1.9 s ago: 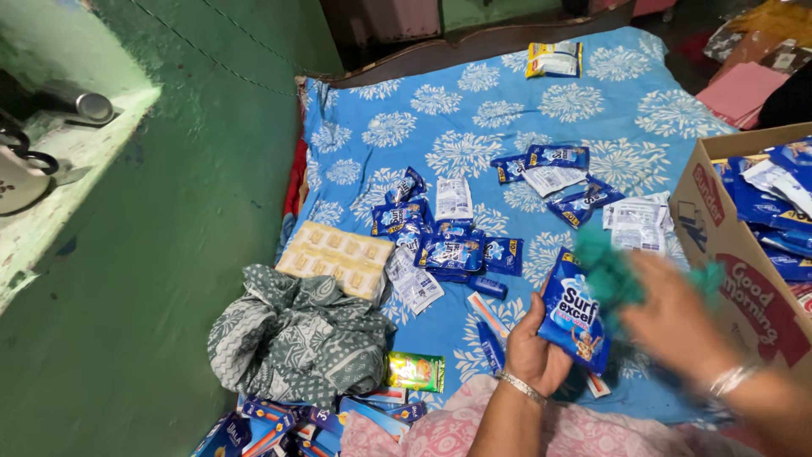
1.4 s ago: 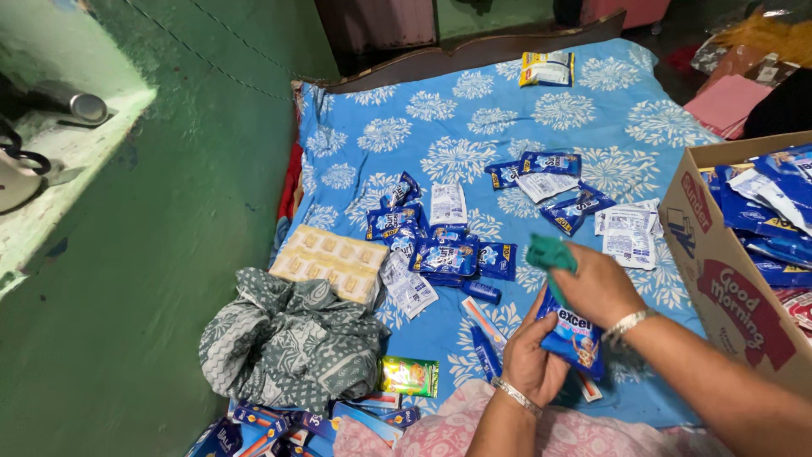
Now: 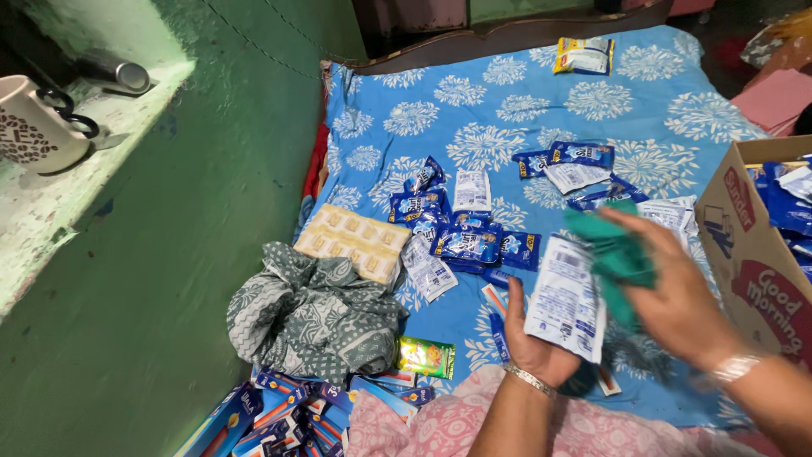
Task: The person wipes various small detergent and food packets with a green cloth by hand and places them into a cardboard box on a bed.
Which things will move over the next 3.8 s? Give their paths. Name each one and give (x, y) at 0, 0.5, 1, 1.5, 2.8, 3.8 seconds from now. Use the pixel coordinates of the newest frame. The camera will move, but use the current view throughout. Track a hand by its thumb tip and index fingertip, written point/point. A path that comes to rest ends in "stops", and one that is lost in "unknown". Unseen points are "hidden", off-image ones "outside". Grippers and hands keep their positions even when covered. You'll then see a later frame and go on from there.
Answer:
green cloth: (615, 256) (559, 306) (576, 369) (687, 297) (567, 238) (673, 257)
blue Surf Excel packet with white back: (567, 298) (557, 285) (552, 299) (557, 300) (571, 312) (610, 344)
left hand: (507, 279)/(572, 260) (500, 289)/(540, 274) (474, 293)/(536, 266) (508, 282)/(554, 258) (564, 318)/(569, 265) (597, 316)/(609, 285)
right hand: (623, 276)/(615, 226) (544, 341)/(514, 287) (578, 408)/(542, 363) (698, 333)/(684, 281) (572, 248)/(564, 235) (667, 263)/(670, 232)

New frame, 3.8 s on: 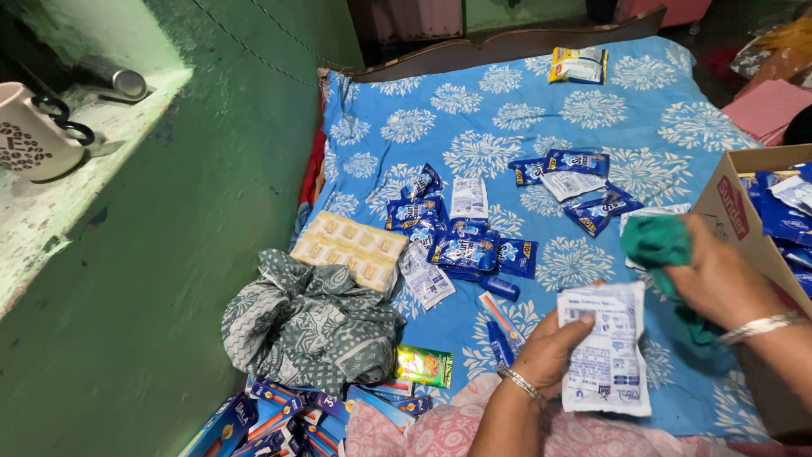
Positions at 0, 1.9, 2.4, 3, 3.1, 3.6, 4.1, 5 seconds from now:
green cloth: (665, 260) outside (654, 315) (477, 256) (478, 257) (555, 336) (642, 277) (572, 254)
blue Surf Excel packet with white back: (604, 348) outside hidden hidden hidden hidden hidden hidden
blue Surf Excel packet with white back: (463, 250) (463, 250) (463, 250) (463, 250) (456, 246) (536, 299) (560, 308) (588, 324)
left hand: (591, 320)/(602, 289) (565, 295)/(553, 280) (501, 297)/(484, 289) (496, 298)/(474, 293) (497, 297)/(475, 294) (517, 290)/(535, 287) (504, 286)/(562, 272) (579, 326)/(569, 278)
right hand: (659, 267)/(661, 236) outside (634, 283)/(622, 284) (479, 266)/(472, 240) (485, 261)/(472, 241) (562, 355)/(549, 312) (631, 290)/(623, 265) (562, 248)/(571, 256)

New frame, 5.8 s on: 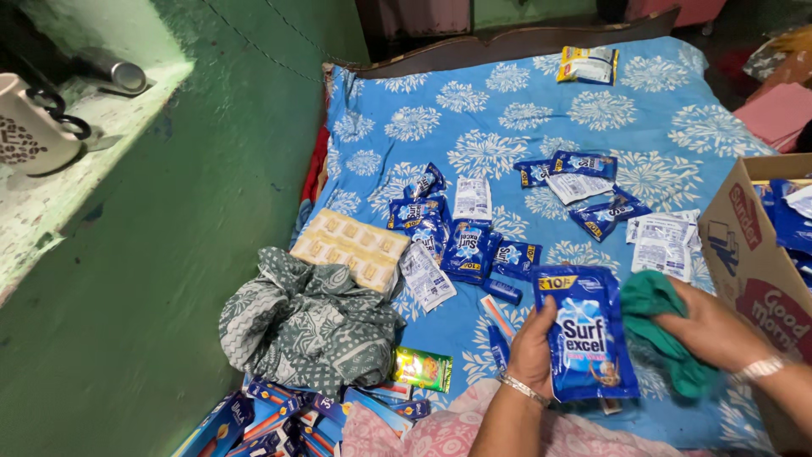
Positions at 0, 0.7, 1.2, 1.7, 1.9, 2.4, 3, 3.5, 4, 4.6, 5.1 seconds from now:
green cloth: (660, 324) (615, 310) (672, 290) (599, 337) (616, 373) (635, 332) (556, 310) (573, 355) (594, 335) (682, 354) (682, 329)
blue Surf Excel packet with white back: (584, 333) (603, 364) (579, 330) (559, 326) (561, 328) (573, 328) (557, 330) (543, 310) (540, 314) (599, 307) (606, 294)
left hand: (553, 299)/(578, 293) (595, 324)/(607, 316) (553, 301)/(578, 298) (524, 296)/(566, 287) (523, 296)/(573, 290) (527, 293)/(558, 278) (520, 296)/(554, 284) (502, 299)/(552, 291) (495, 296)/(544, 274) (550, 299)/(570, 289) (569, 309)/(586, 285)
right hand: (653, 314)/(646, 286) (592, 299)/(582, 290) (667, 260)/(661, 251) (614, 367)/(591, 317) (649, 415)/(606, 355) (667, 371)/(644, 310) (560, 349)/(535, 311) (580, 398)/(556, 362) (607, 364)/(585, 317) (674, 304)/(659, 312) (672, 293)/(669, 292)

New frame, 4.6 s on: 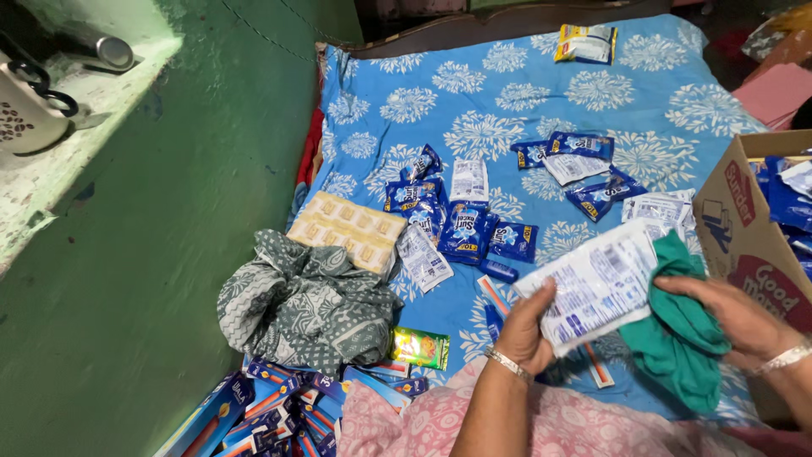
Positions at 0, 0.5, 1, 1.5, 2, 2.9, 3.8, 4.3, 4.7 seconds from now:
green cloth: (675, 330) (675, 306) (687, 296) (709, 276) (550, 279) (672, 287) (574, 289) (589, 266) (614, 325)
blue Surf Excel packet with white back: (594, 287) (602, 274) (611, 267) (583, 286) (589, 289) (600, 294) (593, 324) (561, 299) (558, 294)
left hand: (546, 277)/(566, 267) (565, 286)/(582, 263) (562, 285)/(555, 270) (545, 273)/(562, 245) (547, 285)/(568, 263) (532, 279)/(579, 257) (569, 288)/(600, 275) (535, 277)/(560, 250) (525, 275)/(543, 244)
right hand: (668, 282)/(653, 290) (667, 271)/(664, 270) (684, 264)/(682, 261) (706, 243)/(730, 236) (545, 293)/(540, 249) (656, 260)/(645, 257) (556, 300)/(550, 257) (580, 268)/(579, 271) (601, 314)/(601, 325)

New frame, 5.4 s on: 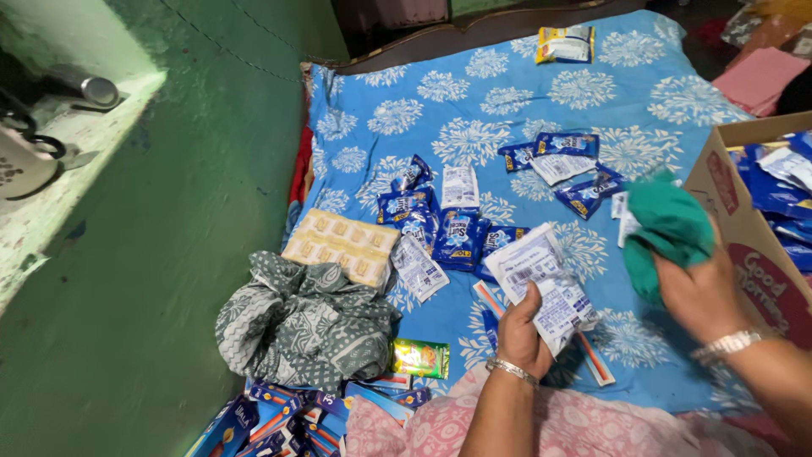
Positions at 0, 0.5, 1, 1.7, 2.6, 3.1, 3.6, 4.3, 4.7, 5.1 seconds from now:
green cloth: (665, 231) (548, 271) (616, 325) (601, 286) (544, 277) (521, 274) (464, 256) (658, 331) (599, 328) (620, 307)
blue Surf Excel packet with white back: (542, 287) (526, 300) (526, 291) (546, 289) hidden hidden hidden hidden hidden hidden
blue Surf Excel packet: (457, 237) (457, 237) (457, 237) (457, 237) (457, 237) (457, 237) (442, 231) (582, 319) (573, 319) (584, 290)
left hand: (531, 282)/(553, 265) (519, 285)/(547, 267) (506, 285)/(537, 270) (529, 283)/(562, 267) (568, 301)/(571, 290) (518, 292)/(495, 280) (501, 281)/(477, 272) (477, 295)/(463, 288) (486, 294)/(470, 290) (494, 283)/(483, 276)
right hand: (652, 250)/(653, 218) (560, 292)/(544, 257) (631, 354)/(608, 300) (589, 283)/(582, 277) (749, 253)/(759, 221) (506, 268)/(503, 258) (449, 249)/(451, 247) (655, 332)/(653, 315) (589, 336)/(607, 315) (600, 316)/(607, 310)

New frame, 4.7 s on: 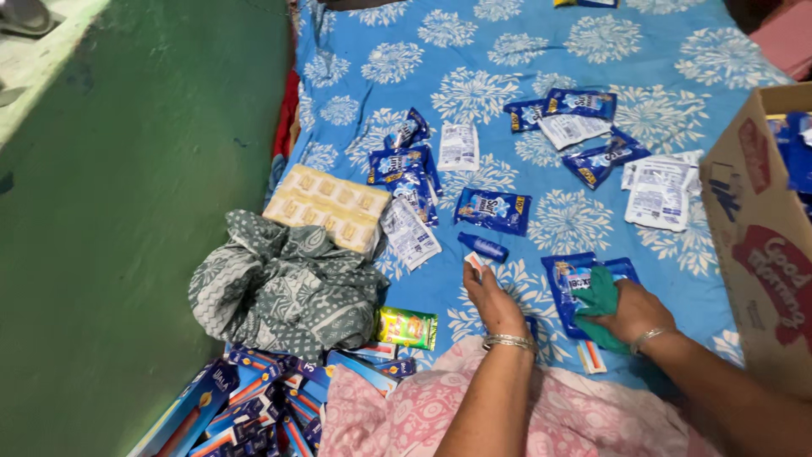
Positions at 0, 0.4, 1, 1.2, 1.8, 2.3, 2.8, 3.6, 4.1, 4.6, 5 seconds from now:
green cloth: (601, 305) (628, 283) (657, 274) (651, 206) (510, 242) (514, 260) (538, 338) (542, 223) (563, 364) (551, 267) (523, 251)
blue Surf Excel packet: (575, 292) (590, 261) (550, 279) (552, 285) (546, 293) (541, 299) (516, 274) (551, 295) (524, 285) (546, 304) (544, 310)
left hand: (483, 269)/(467, 261) (493, 256)/(482, 246) (509, 251)/(551, 243) (499, 250)/(553, 242) (485, 256)/(532, 233) (483, 260)/(527, 241) (453, 265)/(489, 240) (505, 259)/(537, 251) (487, 260)/(505, 227) (498, 262)/(520, 230) (505, 258)/(543, 247)
right hand: (590, 313)/(612, 291) (605, 292)/(612, 285) (631, 249)/(638, 222) (637, 221)/(647, 177) (504, 263)/(495, 220) (533, 291)/(506, 238) (574, 381)/(514, 335) (545, 227)/(539, 210) (585, 382)/(571, 356) (567, 295)/(561, 248) (534, 287)/(524, 244)

